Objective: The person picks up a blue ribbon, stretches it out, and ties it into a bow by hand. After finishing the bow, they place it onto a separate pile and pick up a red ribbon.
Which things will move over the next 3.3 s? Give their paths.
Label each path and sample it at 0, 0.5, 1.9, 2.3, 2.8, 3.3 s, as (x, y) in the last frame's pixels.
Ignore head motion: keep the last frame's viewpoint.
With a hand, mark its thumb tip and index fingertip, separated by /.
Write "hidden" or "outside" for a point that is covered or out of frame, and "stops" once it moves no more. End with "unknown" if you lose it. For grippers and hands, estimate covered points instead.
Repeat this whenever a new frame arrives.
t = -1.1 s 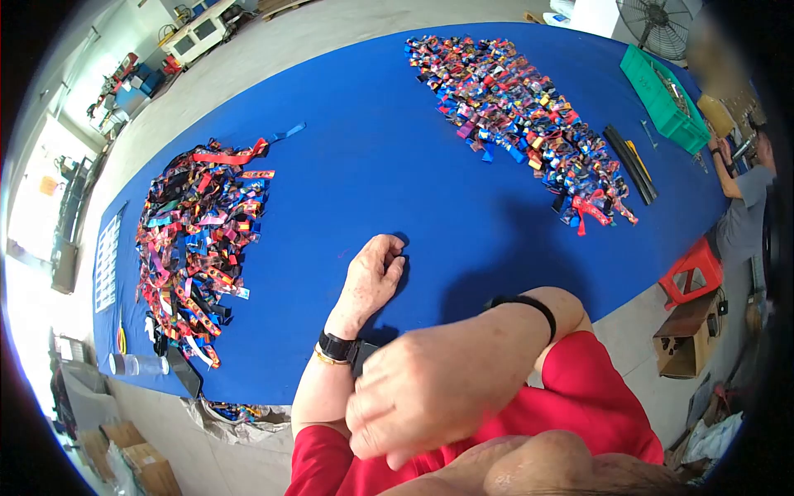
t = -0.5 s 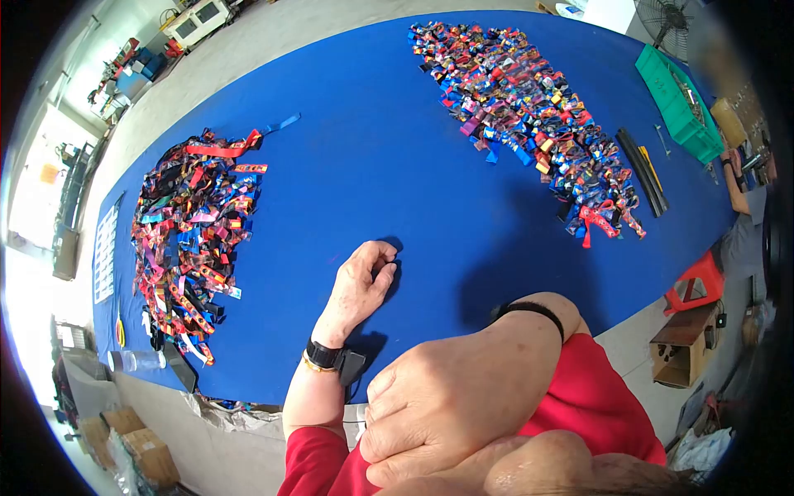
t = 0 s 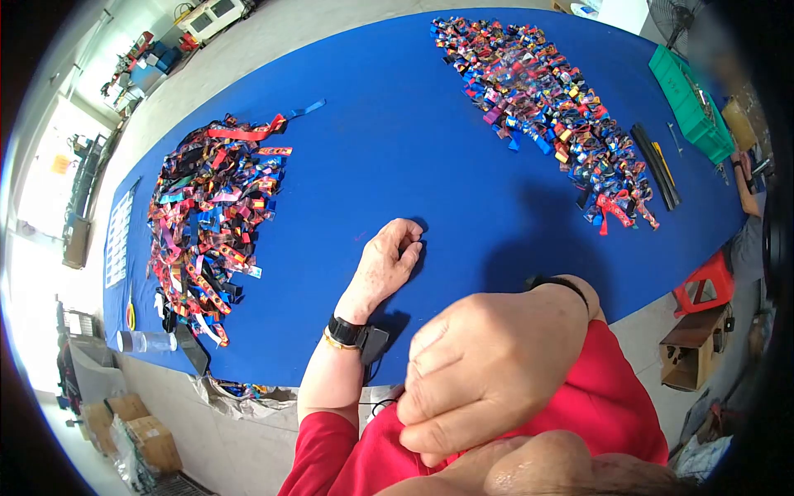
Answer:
red patterned ribbon: (232, 255) (232, 255) (232, 255) (232, 255) (231, 258) (354, 281)
left hand: (418, 245)/(416, 233) (418, 245)/(416, 235) (290, 280)/(253, 265) (276, 271)/(252, 267) (286, 266)/(257, 267) (460, 374)/(459, 329)
right hand: (445, 442)/(441, 423) (502, 454)/(482, 446) (477, 483)/(466, 465) (492, 463)/(470, 468) (497, 460)/(471, 468) (486, 460)/(480, 451)

